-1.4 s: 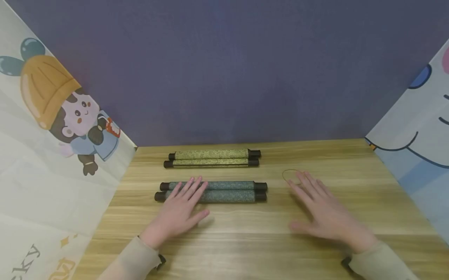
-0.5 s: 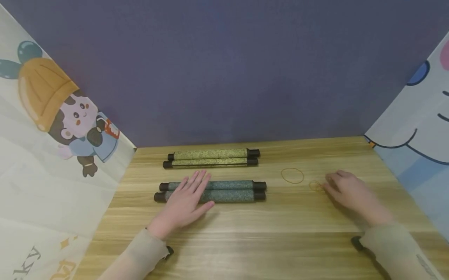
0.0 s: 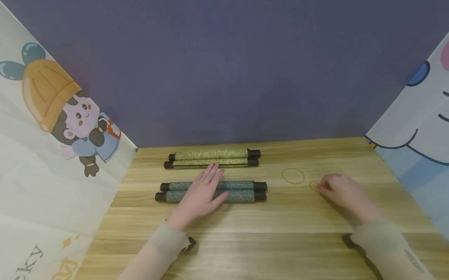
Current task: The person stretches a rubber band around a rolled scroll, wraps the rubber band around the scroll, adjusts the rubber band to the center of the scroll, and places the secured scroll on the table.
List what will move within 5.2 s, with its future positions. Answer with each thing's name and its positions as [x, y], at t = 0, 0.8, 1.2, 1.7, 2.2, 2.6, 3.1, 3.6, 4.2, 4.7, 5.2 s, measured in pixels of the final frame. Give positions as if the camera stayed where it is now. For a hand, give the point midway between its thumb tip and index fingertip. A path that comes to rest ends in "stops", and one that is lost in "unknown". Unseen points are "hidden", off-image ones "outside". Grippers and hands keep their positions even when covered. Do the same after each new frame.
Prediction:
yellow rubber band: [316, 186] [282, 176] [265, 173] [257, 174] [256, 165] [252, 186] [257, 181] [266, 175] [268, 173] [273, 172] [269, 172]
left hand: [227, 181] [249, 173] [265, 173] [252, 173] [243, 169] [247, 169] [257, 178] [265, 180] [265, 183] [274, 191] [256, 179]
right hand: [324, 191] [286, 172] [271, 170] [273, 168] [274, 167] [256, 191] [254, 182] [256, 173] [265, 169] [266, 164] [261, 170]

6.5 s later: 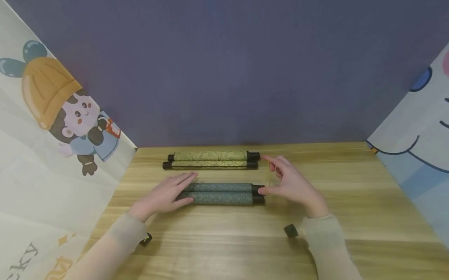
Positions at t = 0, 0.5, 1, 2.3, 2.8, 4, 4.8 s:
blue-green rolled scroll: [210, 194] [210, 194] [210, 193] [210, 192] [217, 170] [226, 174] [230, 176]
yellow rubber band: [269, 175] [270, 178] [271, 178] [281, 175] [288, 173] stops
left hand: [195, 188] [194, 194] [195, 194] [197, 192] [200, 176] [206, 180] [211, 182]
right hand: [262, 174] [263, 178] [264, 177] [275, 174] [282, 171] stops

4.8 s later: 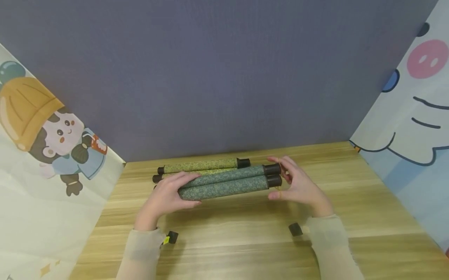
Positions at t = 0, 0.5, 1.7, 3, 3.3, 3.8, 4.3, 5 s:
blue-green rolled scroll: [219, 184] [223, 190] [223, 194] [219, 191] [214, 189] stops
yellow rubber band: [277, 179] [277, 181] [275, 195] [265, 189] [260, 182] [263, 179] [266, 178] [267, 181]
left hand: [202, 191] [205, 195] [205, 194] [198, 195] [194, 195] [192, 194] [194, 192] [193, 190]
right hand: [270, 178] [270, 178] [271, 179] [272, 168] [269, 179] [263, 181] [265, 176] [265, 178]

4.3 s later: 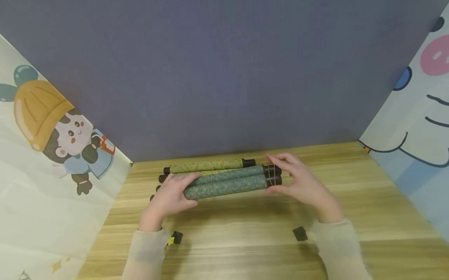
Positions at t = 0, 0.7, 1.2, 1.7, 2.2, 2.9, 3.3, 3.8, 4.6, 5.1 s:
yellow rubber band: [272, 176] [274, 178] [274, 178] [272, 181] [273, 181] [273, 181] [275, 182] [276, 182] [277, 187] [278, 189]
right hand: [271, 174] [271, 175] [273, 178] [273, 181] [271, 182] [274, 182] [275, 183] stops

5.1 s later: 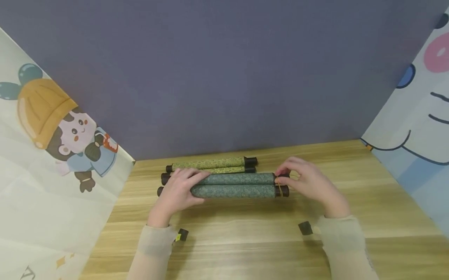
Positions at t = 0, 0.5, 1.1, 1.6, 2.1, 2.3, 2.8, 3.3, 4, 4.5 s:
blue-green rolled scroll: [224, 185] [230, 187] [231, 190] [230, 191] [233, 195] [233, 196] [239, 195] [250, 192] [238, 208] [234, 205]
yellow rubber band: [279, 187] [285, 188] [286, 187] [285, 188] [288, 193] [288, 195] [294, 193] [300, 189] [290, 214] [288, 211]
left hand: [210, 189] [213, 191] [215, 194] [216, 196] [219, 199] [219, 199] [223, 198] [233, 193] [220, 207] [218, 205]
right hand: [279, 179] [284, 178] [284, 178] [283, 178] [284, 178] [281, 179] [286, 176] [285, 175] [283, 198] [284, 194]

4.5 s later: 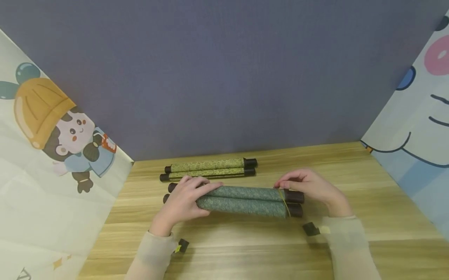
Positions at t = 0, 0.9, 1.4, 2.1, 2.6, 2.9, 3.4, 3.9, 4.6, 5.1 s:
blue-green rolled scroll: [234, 200] [227, 190] [226, 186] [228, 180] [226, 182] [225, 182] [225, 179] [223, 176] [221, 178] [222, 180]
yellow rubber band: [286, 203] [277, 186] [273, 179] [272, 169] [272, 170] [271, 170] [269, 165] [265, 160] [265, 165] [261, 168]
left hand: [218, 200] [214, 193] [213, 191] [217, 185] [215, 188] [215, 188] [215, 185] [214, 183] [211, 185] [212, 187]
right hand: [281, 187] [280, 178] [278, 178] [276, 170] [275, 171] [276, 173] [276, 171] [272, 169] [266, 182] [263, 181]

